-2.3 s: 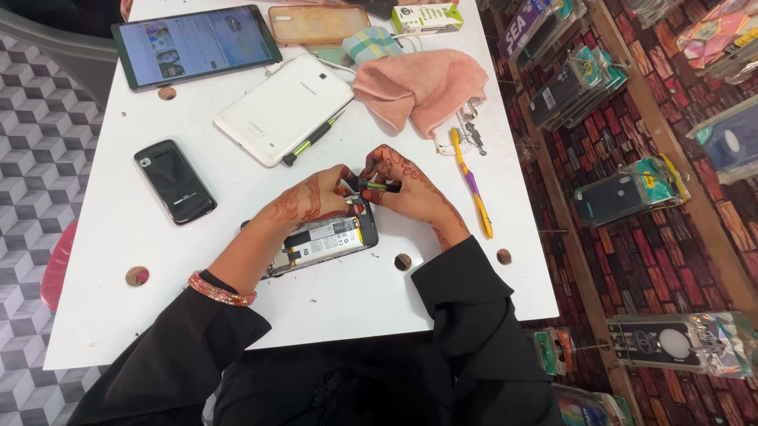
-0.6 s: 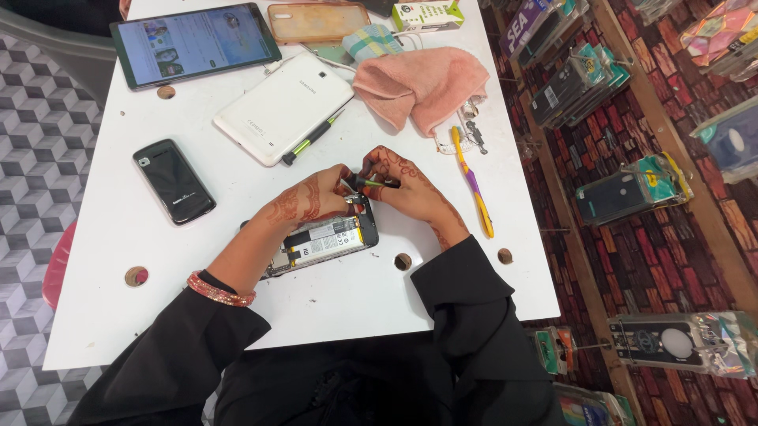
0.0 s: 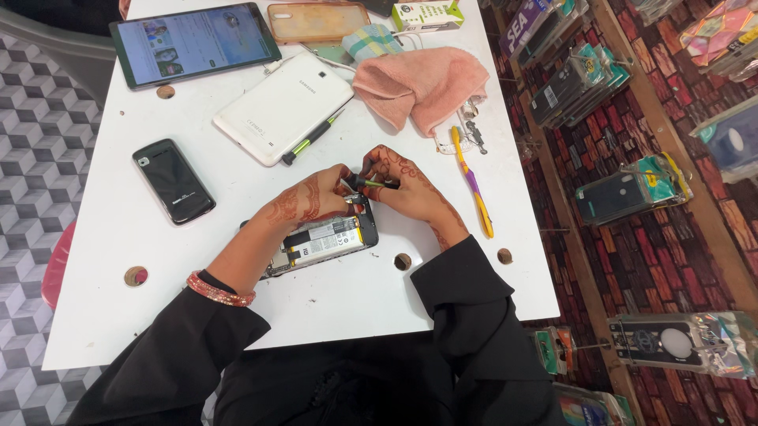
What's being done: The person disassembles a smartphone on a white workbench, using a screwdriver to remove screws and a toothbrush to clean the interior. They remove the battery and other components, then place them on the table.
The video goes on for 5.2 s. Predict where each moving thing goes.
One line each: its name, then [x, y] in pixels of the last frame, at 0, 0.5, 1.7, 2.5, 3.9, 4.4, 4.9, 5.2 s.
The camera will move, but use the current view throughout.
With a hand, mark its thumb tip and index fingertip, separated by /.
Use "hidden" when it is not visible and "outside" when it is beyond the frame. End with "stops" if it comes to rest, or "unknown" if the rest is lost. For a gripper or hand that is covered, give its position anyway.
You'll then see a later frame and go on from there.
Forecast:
opened black smartphone chassis: [315, 237] [318, 236] [322, 223] stops
black and green screwdriver: [374, 183] [411, 150] [404, 157] [395, 165] [388, 173] stops
silver phone battery with yellow edges: [326, 241] [330, 240] [335, 230] [352, 219] [350, 226] [335, 233] stops
left hand: [355, 213]/[349, 179] [363, 215]/[357, 193] [372, 212]/[358, 189] [364, 254]/[369, 185] [367, 260]/[376, 180] [375, 198]/[370, 189] [379, 231]/[372, 194] [380, 231]/[369, 198]
right hand: [367, 194]/[363, 169] [405, 134]/[400, 132] [416, 141]/[430, 128] [398, 162]/[409, 138] [387, 175]/[401, 149] [396, 175]/[406, 153] [383, 177]/[396, 157] [383, 184]/[403, 161]

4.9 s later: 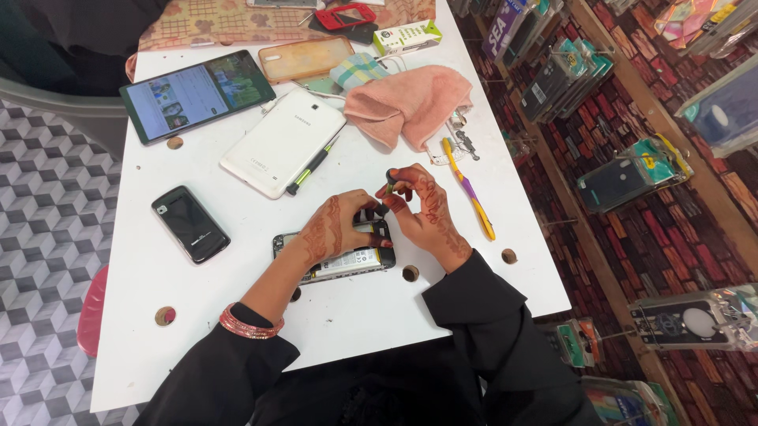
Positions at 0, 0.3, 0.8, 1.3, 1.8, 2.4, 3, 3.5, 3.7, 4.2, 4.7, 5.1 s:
left hand: [387, 247]/[377, 213] [388, 247]/[375, 217] [389, 248]/[375, 216] [388, 247]/[375, 216] [389, 245]/[378, 220] [389, 247]/[377, 214] [387, 247]/[373, 216] [387, 245]/[373, 214] [387, 246]/[373, 217] [388, 246]/[376, 218] [380, 240]/[375, 212] [87, 128]/[93, 106]
right hand: [384, 196]/[393, 176] [385, 202]/[400, 179] [387, 201]/[403, 177] [377, 202]/[405, 174] [371, 209]/[395, 172] [391, 192]/[402, 181] [389, 190]/[401, 181] [379, 192]/[404, 176] [384, 184]/[416, 171] [396, 182]/[413, 175] [392, 190]/[415, 178] [382, 194]/[398, 180]

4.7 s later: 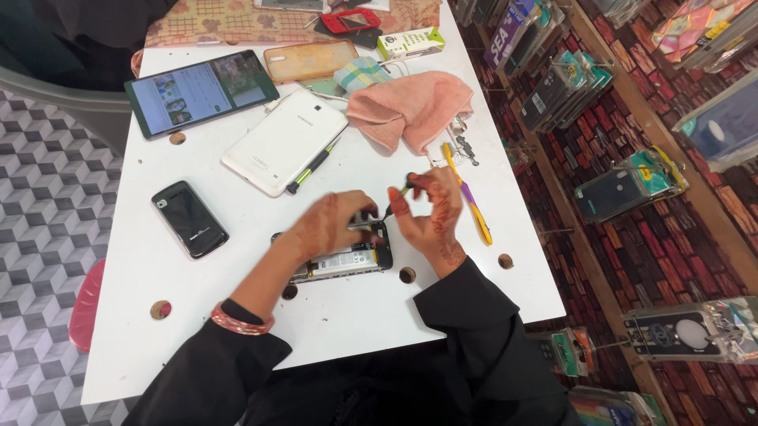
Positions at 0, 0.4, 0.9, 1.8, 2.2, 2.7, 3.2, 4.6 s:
black and green screwdriver: [397, 200] [390, 198] [390, 198] [383, 193] stops
left hand: [378, 241]/[374, 212] [92, 120]/[98, 99] [144, 126]/[155, 117] [145, 125]/[147, 120] [181, 134]/[136, 126] [220, 138]/[187, 125] [209, 134]/[162, 115] [180, 134]/[140, 139]
right hand: [391, 191]/[414, 180] [382, 194]/[397, 181] [376, 195]/[397, 182] [385, 192]/[388, 177] [379, 193]/[388, 173] [373, 195]/[386, 171] stops

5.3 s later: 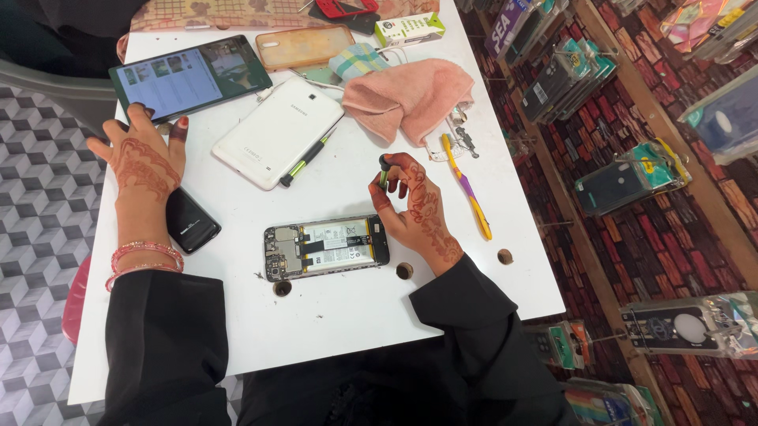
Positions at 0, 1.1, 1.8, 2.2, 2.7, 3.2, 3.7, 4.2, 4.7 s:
opened black smartphone chassis: [327, 247] [327, 247] [327, 247] [327, 247] [327, 247] [326, 245] [329, 253] [341, 271] [354, 241]
black and green screwdriver: [383, 185] [382, 185] [382, 184] [382, 184] [376, 185] [378, 181] [401, 165] [406, 170] [414, 165]
phone circuit board: [283, 252] [283, 252] [283, 252] [283, 252] [283, 252] [293, 269] [303, 285] [367, 302] [394, 251]
silver phone battery with yellow edges: [338, 245] [338, 245] [338, 245] [338, 245] [338, 245] [353, 240] [344, 241] [334, 262] [346, 239]
left hand: [183, 125]/[145, 120] [202, 131]/[163, 120] [197, 127]/[160, 116] [200, 128]/[158, 115] [139, 129]/[111, 106] [366, 280]/[367, 213] [374, 242]/[350, 190] [344, 243]/[320, 205] [345, 243]/[331, 203]
right hand: [372, 189]/[386, 160] [372, 189]/[386, 162] [372, 189]/[386, 160] [372, 189]/[386, 161] [377, 188]/[377, 166] [365, 193]/[381, 157] [395, 168]/[414, 135] [398, 167]/[417, 137] [410, 161]/[446, 132]

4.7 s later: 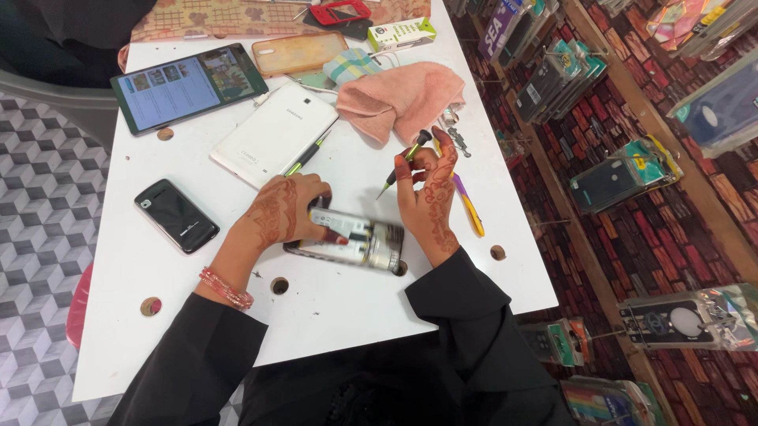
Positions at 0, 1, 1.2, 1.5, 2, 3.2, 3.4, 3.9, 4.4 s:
opened black smartphone chassis: [345, 239] [346, 216] stops
black and green screwdriver: [403, 163] [396, 158] [397, 157] [411, 164] [391, 169] [393, 171] [394, 171] [402, 167] [429, 151]
phone circuit board: [384, 247] [380, 202] [381, 201] [380, 200] [376, 198] [374, 197] [375, 197] [382, 191] [400, 162]
silver phone battery with yellow edges: [336, 237] hidden hidden hidden hidden hidden hidden [346, 215] [348, 216]
left hand: [337, 241]/[323, 203] [387, 240]/[356, 214] [389, 240]/[360, 212] [371, 215]/[354, 209] [363, 210]/[352, 201] [363, 216]/[357, 205] [365, 219]/[361, 207] [367, 221]/[359, 201] [364, 218]/[355, 194]
right hand: [399, 159]/[434, 131] [384, 164]/[415, 126] [385, 163]/[414, 128] [404, 162]/[422, 126] [375, 174]/[390, 140] [381, 169]/[395, 138] [382, 169]/[395, 138] [390, 164]/[408, 136] [419, 147]/[441, 132]

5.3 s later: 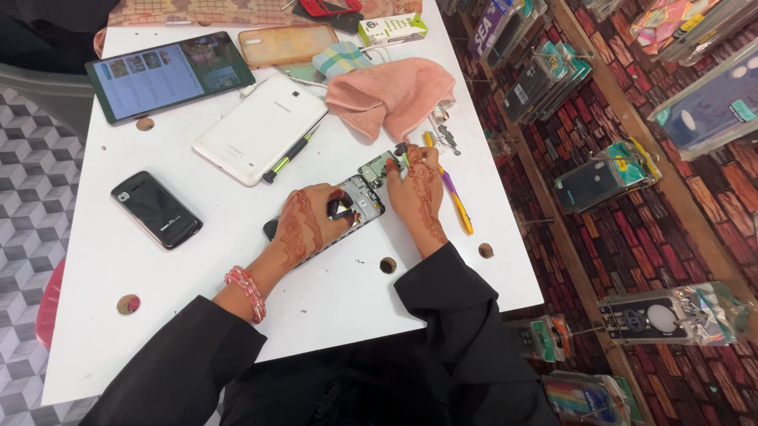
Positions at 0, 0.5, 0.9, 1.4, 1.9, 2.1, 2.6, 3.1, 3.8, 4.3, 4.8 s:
black and green screwdriver: [403, 166] [412, 161] [390, 166] [387, 171] [396, 173] [396, 173] [396, 158] [396, 155] [355, 172] [360, 168] [406, 152]
silver phone battery with yellow edges: [320, 226] [319, 228] [319, 227] [318, 227] [324, 227] [324, 226] [322, 227] [321, 230] [319, 231] [314, 202] [352, 172]
left hand: [351, 221]/[339, 202] [349, 221]/[342, 209] [350, 219]/[336, 205] [349, 220]/[339, 205] [333, 183]/[330, 186] [334, 183]/[328, 188] [318, 174]/[318, 180] [349, 199]/[332, 182] [349, 209]/[339, 197] [324, 173]/[313, 168] [332, 216]/[323, 157]
right hand: [389, 162]/[405, 148] [423, 140]/[408, 160] [387, 148]/[388, 172] [379, 156]/[384, 168] [391, 153]/[400, 166] [392, 154]/[400, 165] [381, 152]/[388, 162] [382, 150]/[381, 148] [362, 193]/[349, 171] [356, 182]/[343, 176] [386, 152]/[397, 148]

